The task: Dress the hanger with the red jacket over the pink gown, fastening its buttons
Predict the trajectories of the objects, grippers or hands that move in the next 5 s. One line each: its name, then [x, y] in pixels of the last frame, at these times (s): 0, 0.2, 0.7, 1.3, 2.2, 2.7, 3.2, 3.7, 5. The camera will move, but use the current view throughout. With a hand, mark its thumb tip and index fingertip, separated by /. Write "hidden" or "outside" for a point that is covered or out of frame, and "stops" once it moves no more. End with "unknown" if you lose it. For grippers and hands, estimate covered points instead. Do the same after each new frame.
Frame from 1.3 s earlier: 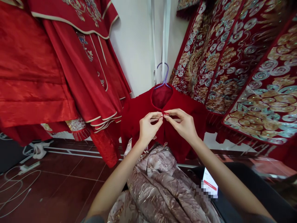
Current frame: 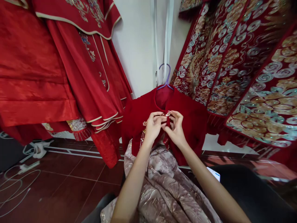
left hand: [161, 117]/[163, 114] [160, 118]/[162, 117] [158, 124]/[160, 119] [145, 126]/[147, 127] [148, 128]/[147, 126] [146, 129]/[145, 126] [155, 150]/[144, 135] [141, 146]/[138, 136] [144, 146]/[145, 143]
right hand: [163, 126]/[171, 112] [168, 136]/[176, 119] [167, 146]/[171, 139] [158, 134]/[156, 131] [151, 126]/[148, 124] [153, 127]/[150, 124] [159, 146]/[159, 141] [157, 148]/[158, 146] [158, 146]/[159, 143]

